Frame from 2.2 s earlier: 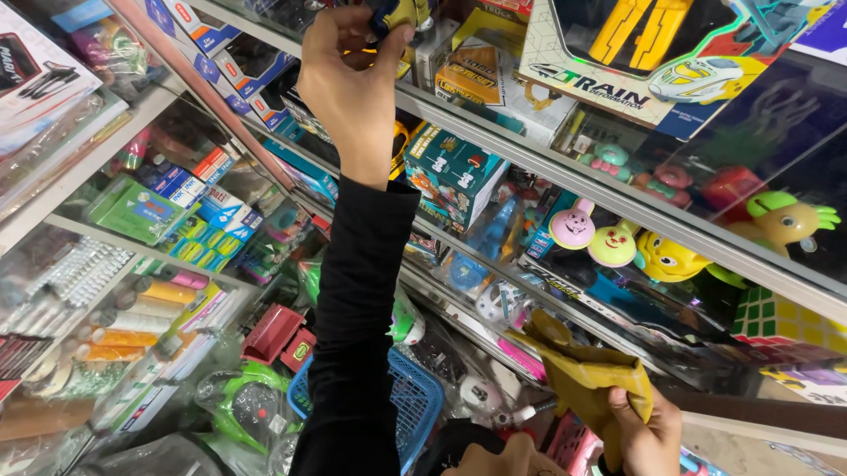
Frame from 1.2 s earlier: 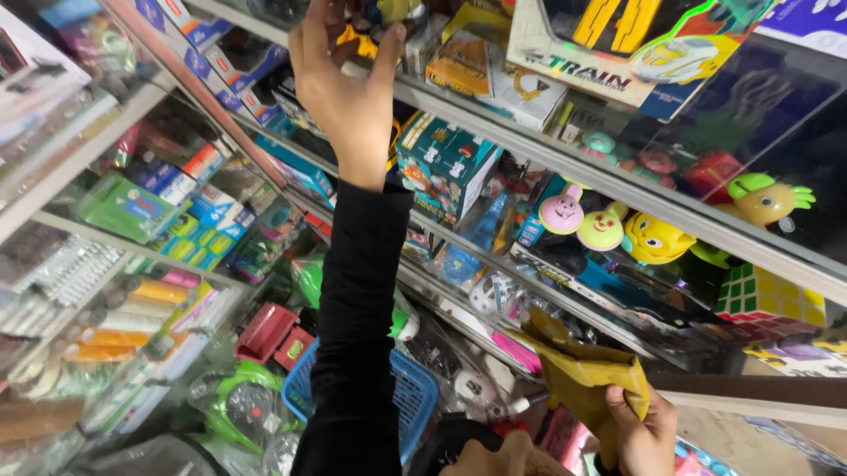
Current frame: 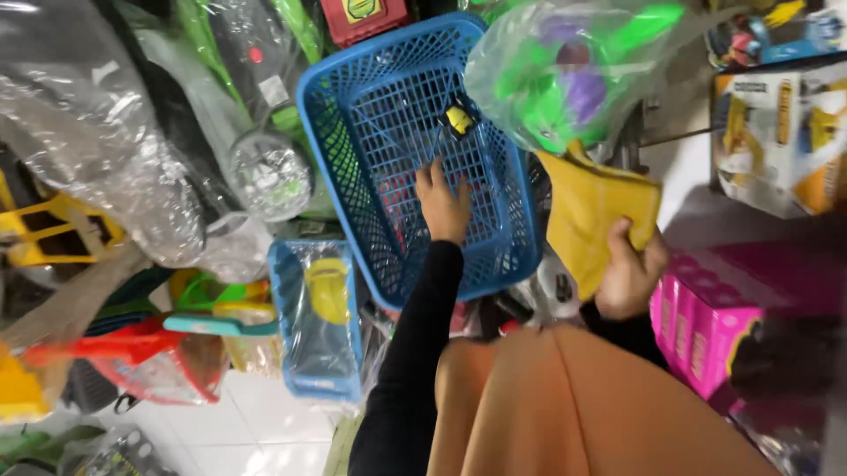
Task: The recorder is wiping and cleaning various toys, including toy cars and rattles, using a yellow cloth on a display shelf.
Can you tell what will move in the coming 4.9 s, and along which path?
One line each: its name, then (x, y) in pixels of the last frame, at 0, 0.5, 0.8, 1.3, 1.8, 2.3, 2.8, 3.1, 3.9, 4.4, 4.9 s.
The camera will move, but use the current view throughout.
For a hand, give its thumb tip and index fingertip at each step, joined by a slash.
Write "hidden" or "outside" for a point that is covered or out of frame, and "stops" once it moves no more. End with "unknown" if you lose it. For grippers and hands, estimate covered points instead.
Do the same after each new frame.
yellow checked cloth: (596, 214) (640, 260) (643, 298) (660, 335) (673, 341) (631, 350) (654, 355) (668, 344) (637, 402) (641, 380) (658, 419)
yellow and silver two-sided toy car: (458, 120) (439, 163) (468, 240) (587, 305) (616, 364) (596, 364) (600, 363) (621, 370) hidden hidden (583, 358)
left hand: (461, 179)/(439, 158) (450, 177)/(437, 150) (445, 235)/(480, 235) (595, 306)/(603, 293) (623, 367)/(618, 341) (599, 350)/(597, 333) (597, 353)/(589, 317) (620, 354)/(613, 332) (615, 364)/(620, 334) (588, 349)/(609, 330) (575, 334)/(592, 328)
right hand: (620, 217)/(620, 203) (663, 277)/(669, 266) (670, 317)/(678, 304) (706, 358)/(685, 328) (668, 400)/(689, 360) (642, 410)/(645, 382) (658, 413)/(658, 387) (668, 407)/(668, 392) (674, 441)/(669, 406) (668, 439)/(668, 405) outside/(660, 435)

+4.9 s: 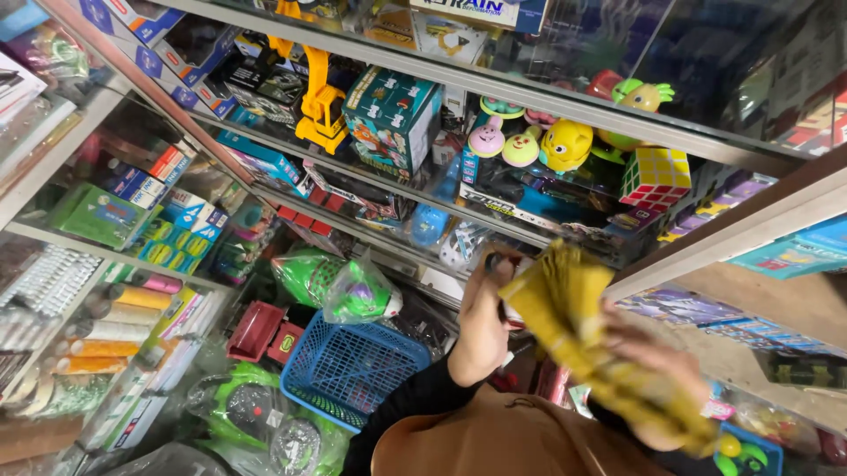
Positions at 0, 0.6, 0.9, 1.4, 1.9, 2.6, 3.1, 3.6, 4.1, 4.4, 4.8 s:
yellow checked cloth: (589, 337) (576, 351) (584, 354) (607, 292) (586, 309) (596, 329) (661, 292) (587, 301) (596, 306) (608, 310) (577, 347)
yellow and silver two-sided toy car: (510, 291) (516, 264) (514, 267) (540, 309) (526, 305) (534, 298) (541, 292) (539, 314) (545, 319) (549, 319) (511, 278)
left hand: (499, 269)/(516, 261) (513, 270)/(507, 247) (489, 253)/(510, 244) (532, 295)/(542, 276) (504, 270)/(526, 258) (523, 280)/(543, 264) (516, 266)/(535, 261) (520, 283)/(539, 258) (531, 284)/(549, 255) (527, 280)/(546, 262) (519, 276)/(523, 272)
right hand: (590, 392)/(591, 351) (592, 396)/(587, 362) (601, 396)/(589, 362) (632, 332)/(642, 307) (616, 340)/(608, 314) (626, 352)/(614, 328) (665, 334)/(678, 311) (637, 355)/(632, 333) (644, 360)/(632, 329) (631, 362)/(626, 334) (611, 378)/(605, 339)

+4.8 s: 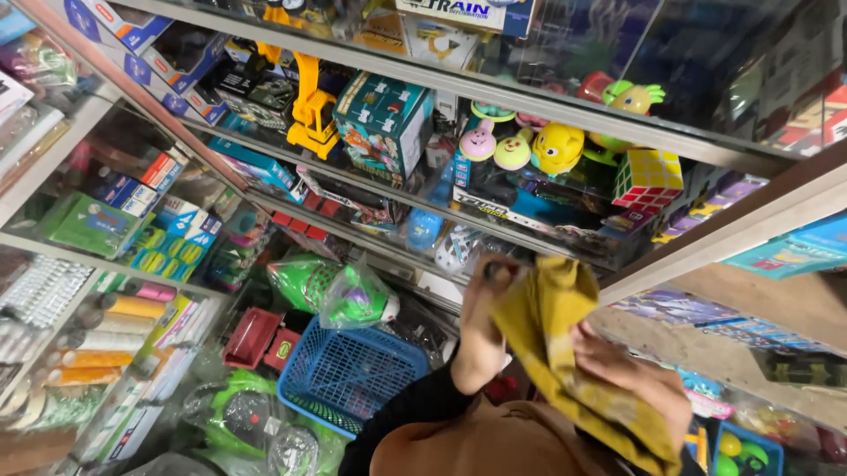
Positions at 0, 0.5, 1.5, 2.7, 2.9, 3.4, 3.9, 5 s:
yellow checked cloth: (572, 354) (656, 303) (547, 321) (538, 348) (543, 339) (547, 299) (565, 322) (546, 342)
yellow and silver two-sided toy car: (504, 287) (532, 288) hidden hidden hidden hidden hidden hidden
left hand: (512, 284)/(517, 280) (483, 264)/(527, 263) (508, 285)/(546, 273) (472, 256)/(537, 249) (479, 271)/(531, 270) (506, 286)/(542, 260) (519, 283)/(551, 270) (514, 308)/(539, 279)
right hand: (606, 385)/(600, 346) (679, 334)/(710, 308) (558, 376)/(543, 344) (555, 390)/(534, 356) (573, 379)/(544, 353) (572, 347)/(568, 305) (599, 381)/(570, 342) (560, 390)/(547, 342)

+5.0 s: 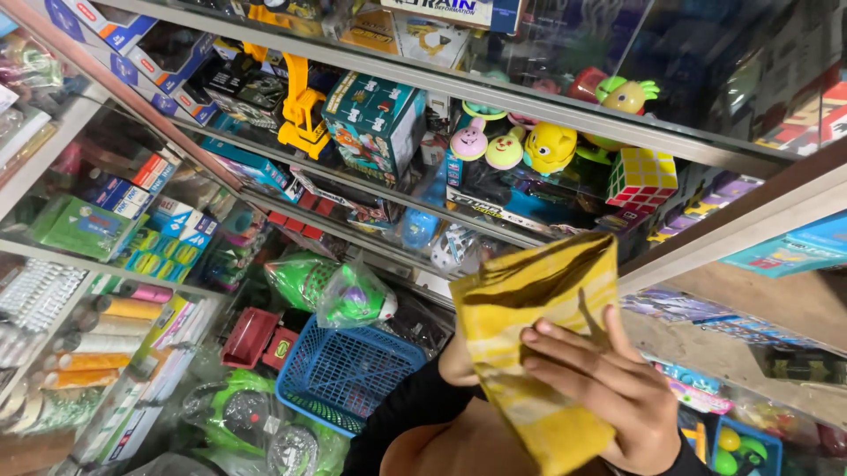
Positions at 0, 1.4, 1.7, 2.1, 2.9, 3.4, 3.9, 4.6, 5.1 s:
yellow checked cloth: (540, 344) (545, 314) (545, 319) (536, 362) (550, 350) (542, 357) (543, 318) (575, 320) (607, 304)
left hand: (509, 308)/(534, 279) (534, 306)/(534, 262) (541, 325)/(534, 263) (511, 261)/(510, 267) (534, 348)/(525, 283) (504, 266)/(510, 269) (553, 333)/(538, 275) (515, 273)/(516, 247) (484, 266)/(534, 255)
right hand: (555, 392)/(541, 344) (565, 398)/(558, 326) (570, 379)/(556, 343) (581, 430)/(546, 393) (566, 395)/(564, 360) (571, 417)/(559, 384) (560, 381)/(560, 340) (616, 361)/(604, 344) (619, 347)/(638, 329)

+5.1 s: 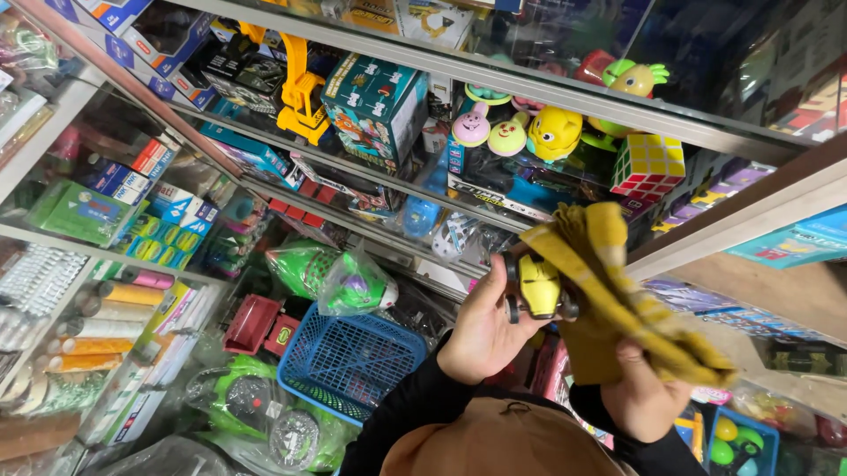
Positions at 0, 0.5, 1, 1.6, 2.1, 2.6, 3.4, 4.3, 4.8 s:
yellow checked cloth: (615, 297) (568, 285) (560, 326) (553, 303) (540, 320) (580, 307) (504, 299) (510, 299) (509, 305)
yellow and silver two-sided toy car: (539, 286) hidden hidden hidden hidden (417, 238) (226, 6) outside outside
left hand: (491, 258)/(543, 247) (538, 295)/(570, 282) (493, 256)/(552, 238) (502, 270)/(544, 269) (478, 275)/(524, 272) (368, 225)/(420, 200) (235, 27)/(184, 6) (232, 14)/outside (236, 6)/outside
right hand: (627, 341)/(648, 323) (557, 345)/(575, 298) (574, 366)/(553, 332) (562, 356)/(549, 313) (545, 382)/(528, 331) (638, 361)/(616, 313) (541, 327)/(522, 299) (552, 338)/(530, 300) (545, 336)/(529, 305)

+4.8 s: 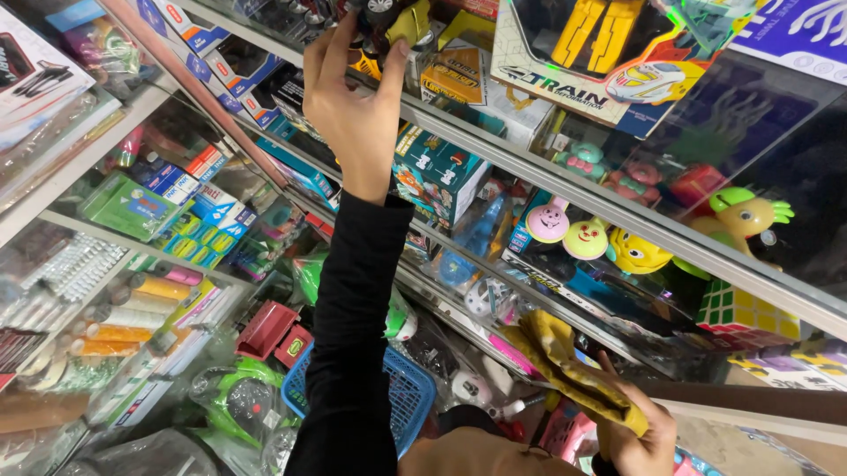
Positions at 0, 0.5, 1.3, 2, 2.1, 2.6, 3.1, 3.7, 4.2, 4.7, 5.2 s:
yellow checked cloth: (572, 370) (577, 374) (588, 378) (642, 385) (629, 384) (478, 404) (514, 392) (721, 391) (732, 401) (728, 406) (717, 404)
yellow and silver two-sided toy car: (402, 21) (413, 24) (427, 20) hidden hidden hidden hidden hidden hidden hidden hidden
pink bunny rattle: (548, 222) (548, 222) (548, 222) (548, 222) (548, 222) (548, 222) (548, 222) (548, 222) (548, 222) (548, 222) (612, 248)
left hand: (399, 45)/(352, 14) (404, 38)/(363, 11) (415, 26)/outside (552, 403)/(526, 328) (532, 420)/(505, 345) outside outside/(385, 411) (581, 370)/(582, 298) (609, 252)/(594, 213) (593, 239)/(589, 220) (601, 244)/(589, 226)
right hand: (605, 413)/(594, 376) (601, 410)/(595, 379) (625, 428)/(611, 389) (659, 416)/(678, 387) (646, 414)/(656, 385) (499, 415)/(492, 388) (535, 409)/(534, 377) (721, 430)/(740, 428) (733, 441)/(768, 422) (733, 444)/(764, 422) (728, 440)/(750, 420)

